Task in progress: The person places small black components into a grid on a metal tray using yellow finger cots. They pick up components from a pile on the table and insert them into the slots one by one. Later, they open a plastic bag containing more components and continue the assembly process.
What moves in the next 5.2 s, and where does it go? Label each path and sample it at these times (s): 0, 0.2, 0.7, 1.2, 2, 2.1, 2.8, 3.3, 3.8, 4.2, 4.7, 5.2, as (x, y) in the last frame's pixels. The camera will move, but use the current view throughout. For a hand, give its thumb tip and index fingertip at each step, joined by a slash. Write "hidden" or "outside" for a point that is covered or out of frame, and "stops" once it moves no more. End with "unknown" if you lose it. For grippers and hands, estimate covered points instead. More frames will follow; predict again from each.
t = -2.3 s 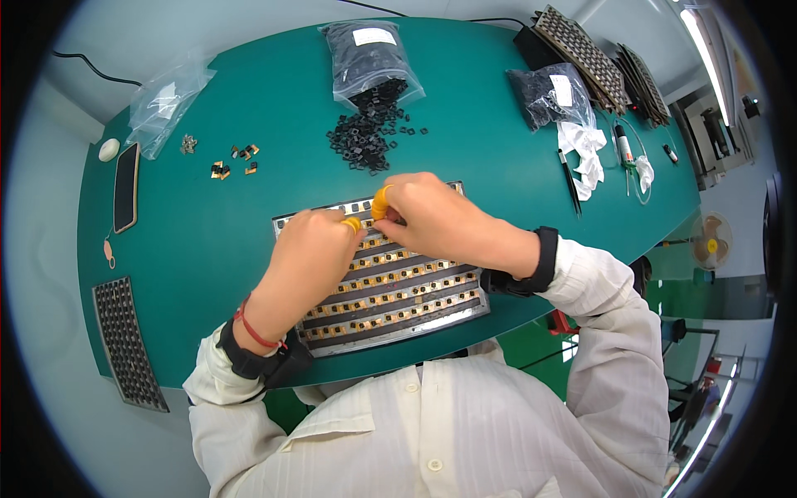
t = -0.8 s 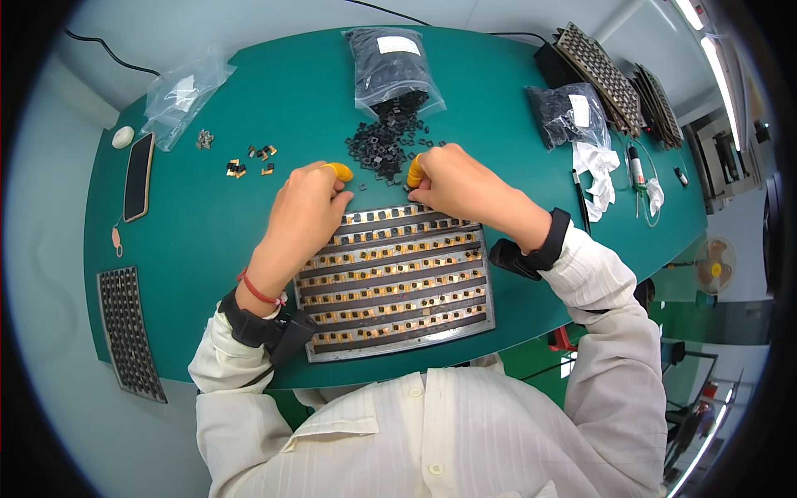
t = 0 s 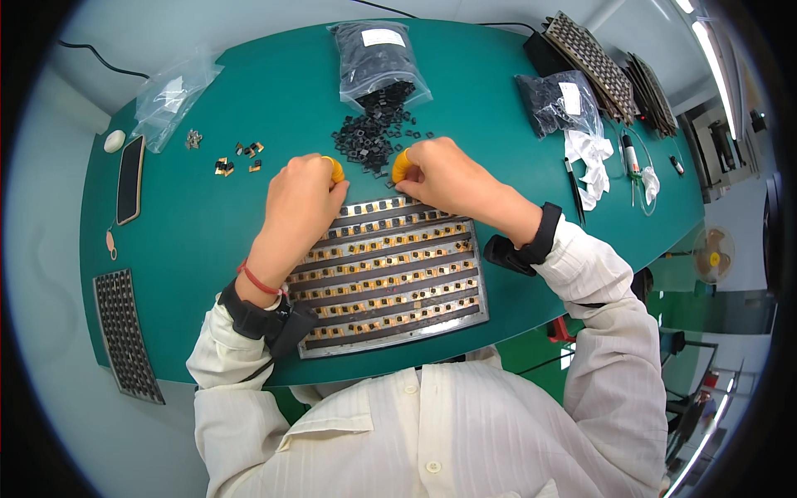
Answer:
small black square component: (341, 182) (321, 196) (290, 259) (292, 276) hidden hidden hidden hidden hidden hidden hidden hidden
small black square component: (397, 184) (397, 183) (457, 195) (456, 225) hidden hidden hidden hidden hidden hidden hidden hidden
small black square component: (389, 184) (389, 184) (389, 184) (389, 184) (394, 187) (384, 183) (319, 186) (314, 188) (297, 254) (299, 274) hidden hidden
small black square component: hidden hidden hidden hidden hidden hidden (397, 177) (393, 180) (423, 184) (456, 227) hidden hidden
left hand: (340, 185)/(329, 179) (319, 199)/(309, 193) (287, 263)/(280, 255) (296, 279)/(267, 295) (386, 186)/(385, 176) (381, 187)/(376, 178) (319, 191)/(309, 187) (310, 192)/(303, 183) (295, 260)/(289, 249) (306, 278)/(278, 293) (313, 258)/(283, 261) (322, 219)/(307, 211)
right hand: (403, 186)/(404, 176) (402, 184)/(403, 176) (462, 201)/(463, 190) (463, 231)/(467, 223) (465, 236)/(475, 229) (456, 212)/(459, 199) (405, 180)/(403, 169) (401, 183)/(401, 173) (430, 186)/(431, 176) (461, 232)/(465, 223) (442, 251)/(467, 253) (450, 241)/(458, 237)

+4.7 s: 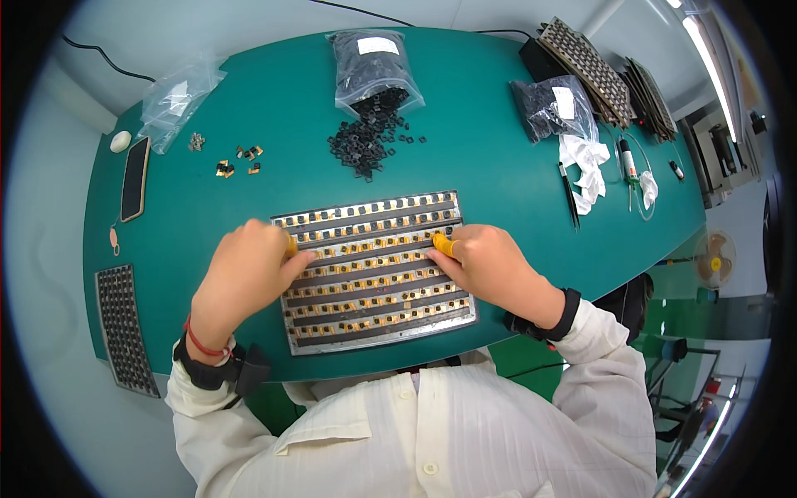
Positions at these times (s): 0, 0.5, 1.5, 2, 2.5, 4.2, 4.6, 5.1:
left hand: (307, 257)/(278, 260) (316, 220)/(302, 212) (308, 214)/(295, 206) (300, 218)/(290, 207) (358, 182)/(348, 169) (303, 262)/(292, 255) (314, 275)/(279, 288) (352, 188)/(339, 174)
right hand: (433, 253)/(458, 255) (441, 244)/(449, 239) (446, 249)/(459, 246) (443, 256)/(461, 259) (442, 217)/(445, 211) (443, 233)/(446, 222) (429, 239)/(446, 238) (423, 250)/(447, 247)

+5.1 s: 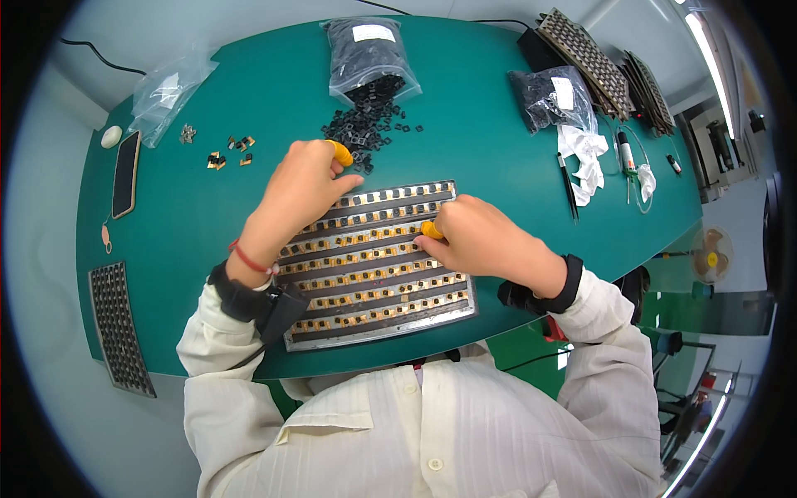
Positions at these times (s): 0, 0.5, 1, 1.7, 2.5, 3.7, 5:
small black square component: hidden hidden (373, 174) (373, 174) (373, 174) (374, 177) (325, 179)
left hand: (349, 178)/(336, 163) (323, 173)/(310, 171) (328, 184)/(323, 169) (310, 208)/(303, 198) (313, 251)/(300, 247) (370, 181)/(364, 169) (319, 185)/(318, 168)
right hand: (423, 242)/(447, 239) (376, 174)/(385, 160) (404, 174)/(402, 163) (403, 170)/(405, 161) (430, 210)/(431, 200) (414, 234)/(428, 226) (408, 164)/(403, 155)

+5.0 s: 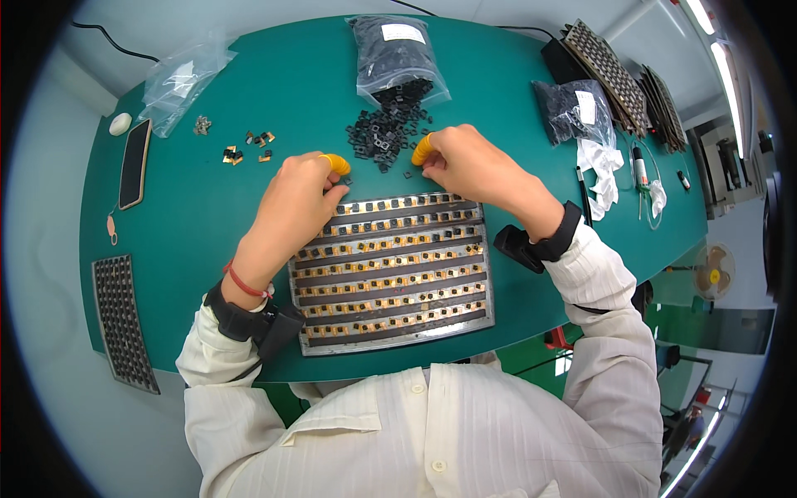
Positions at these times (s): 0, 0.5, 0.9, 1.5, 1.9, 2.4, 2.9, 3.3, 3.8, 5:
small black square component: (346, 182) (350, 178) (336, 221) (350, 261) hidden hidden hidden hidden hidden hidden
small black square component: (407, 174) (407, 173) (409, 172) (427, 236) hidden hidden hidden hidden hidden hidden
small black square component: hidden hidden hidden hidden hidden hidden (360, 179) (362, 181) (361, 206) hidden
left hand: (339, 187)/(338, 169) (348, 181)/(338, 174) (333, 224)/(327, 215) (356, 267)/(328, 269) (362, 267)/(328, 270) (388, 173)/(362, 168) (333, 173)/(320, 168) (355, 184)/(352, 172) (362, 211)/(348, 203) (351, 189)/(337, 172)
right hand: (430, 170)/(425, 160) (417, 175)/(420, 164) (413, 175)/(415, 164) (434, 241)/(437, 231) (416, 263)/(438, 263) (425, 215)/(430, 205) (387, 168)/(390, 158) (406, 174)/(403, 160) (398, 185)/(399, 172) (399, 254)/(426, 254)

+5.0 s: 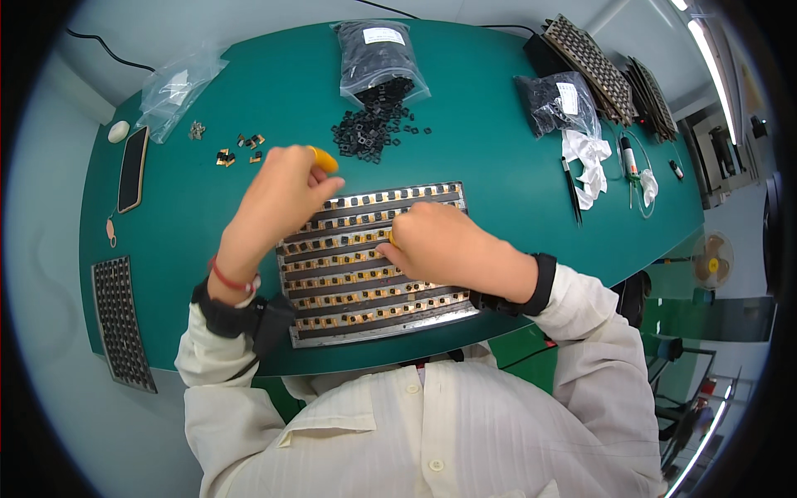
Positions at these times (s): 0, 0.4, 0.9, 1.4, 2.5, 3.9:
small black square component: hidden (360, 172) (360, 172) (359, 172) (366, 249) hidden
left hand: (337, 186)/(324, 171) (348, 182)/(337, 176) (344, 181)/(339, 167) (348, 177)/(342, 166) (370, 267)/(346, 269) (343, 180)/(335, 172)
right hand: (384, 247)/(412, 247) (399, 178)/(407, 165) (391, 179)/(392, 168) (405, 167)/(404, 155) (385, 238)/(396, 230) (390, 167)/(389, 155)

